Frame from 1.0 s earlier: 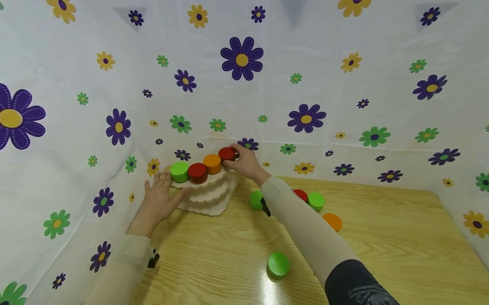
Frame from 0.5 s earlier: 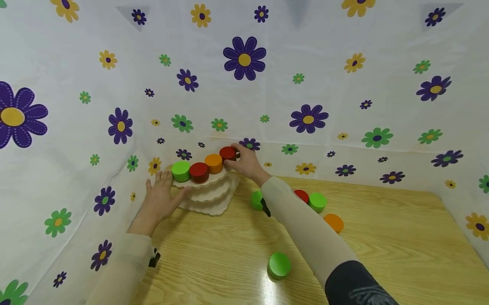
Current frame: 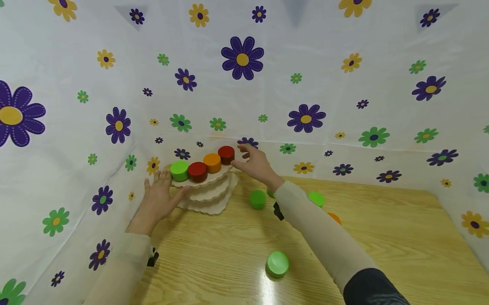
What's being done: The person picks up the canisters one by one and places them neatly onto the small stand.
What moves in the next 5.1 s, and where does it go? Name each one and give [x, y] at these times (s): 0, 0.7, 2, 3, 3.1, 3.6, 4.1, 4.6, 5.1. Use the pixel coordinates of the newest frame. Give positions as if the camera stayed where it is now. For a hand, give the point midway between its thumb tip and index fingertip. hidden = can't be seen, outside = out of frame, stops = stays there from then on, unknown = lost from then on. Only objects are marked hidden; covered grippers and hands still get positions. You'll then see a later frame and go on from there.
green round canister: [258, 199] [258, 199] [258, 199] [254, 198] [253, 198] [244, 197] [228, 195] [215, 195] [206, 196]
right hand: [236, 154] [247, 179] [260, 196] [256, 196] [255, 196] [246, 195] [232, 194] [218, 194] [209, 194]

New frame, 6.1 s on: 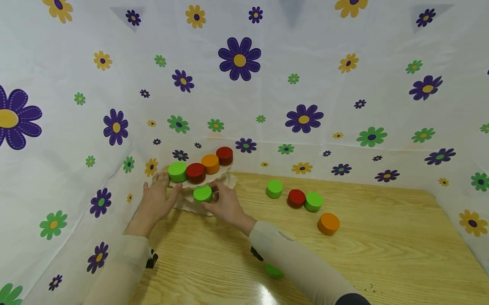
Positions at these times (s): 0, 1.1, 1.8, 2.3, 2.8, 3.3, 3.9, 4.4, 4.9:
green round canister: [202, 195] [221, 183] [214, 188] [203, 193] [199, 194] stops
right hand: [208, 194] [225, 182] [219, 187] [210, 192] [207, 193] [205, 192] [208, 193] [233, 194] [258, 218]

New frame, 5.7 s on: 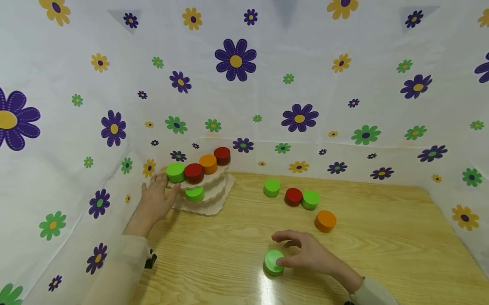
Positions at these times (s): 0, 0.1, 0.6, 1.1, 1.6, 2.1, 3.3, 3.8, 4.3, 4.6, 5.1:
green round canister: [274, 263] [274, 263] [275, 262] [275, 261] [274, 259] [264, 240] [225, 193] [219, 188] [213, 187] stops
right hand: [275, 244] [276, 247] [277, 252] [276, 255] [276, 253] [265, 236] [228, 191] [223, 186] [218, 185] [217, 185] [214, 183]

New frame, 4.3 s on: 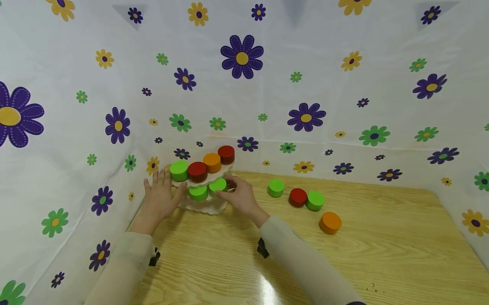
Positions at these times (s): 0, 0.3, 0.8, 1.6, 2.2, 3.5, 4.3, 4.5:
right hand: [221, 185] [220, 185] [218, 182] [219, 182] [241, 182] [313, 192] [315, 196] [315, 196]

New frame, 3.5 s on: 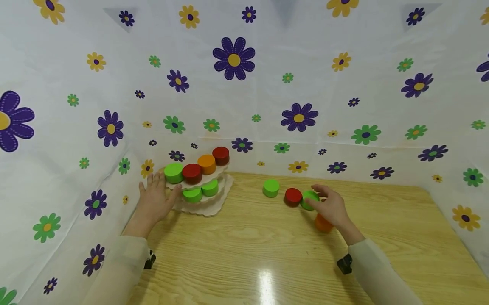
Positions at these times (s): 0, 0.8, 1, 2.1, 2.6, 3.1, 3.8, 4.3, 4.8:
green round canister: [309, 200] [310, 199] [310, 200] [311, 195] [304, 190] [291, 186] [269, 183] [252, 181] [241, 180]
right hand: [308, 192] [309, 195] [310, 196] [310, 191] [304, 185] [290, 183] [270, 181] [253, 178] [242, 179]

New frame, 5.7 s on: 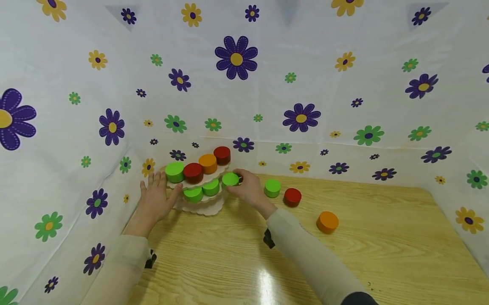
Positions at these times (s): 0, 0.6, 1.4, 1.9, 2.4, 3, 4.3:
right hand: [232, 179] [230, 176] [229, 176] [227, 175] [227, 175] [230, 175] [277, 182]

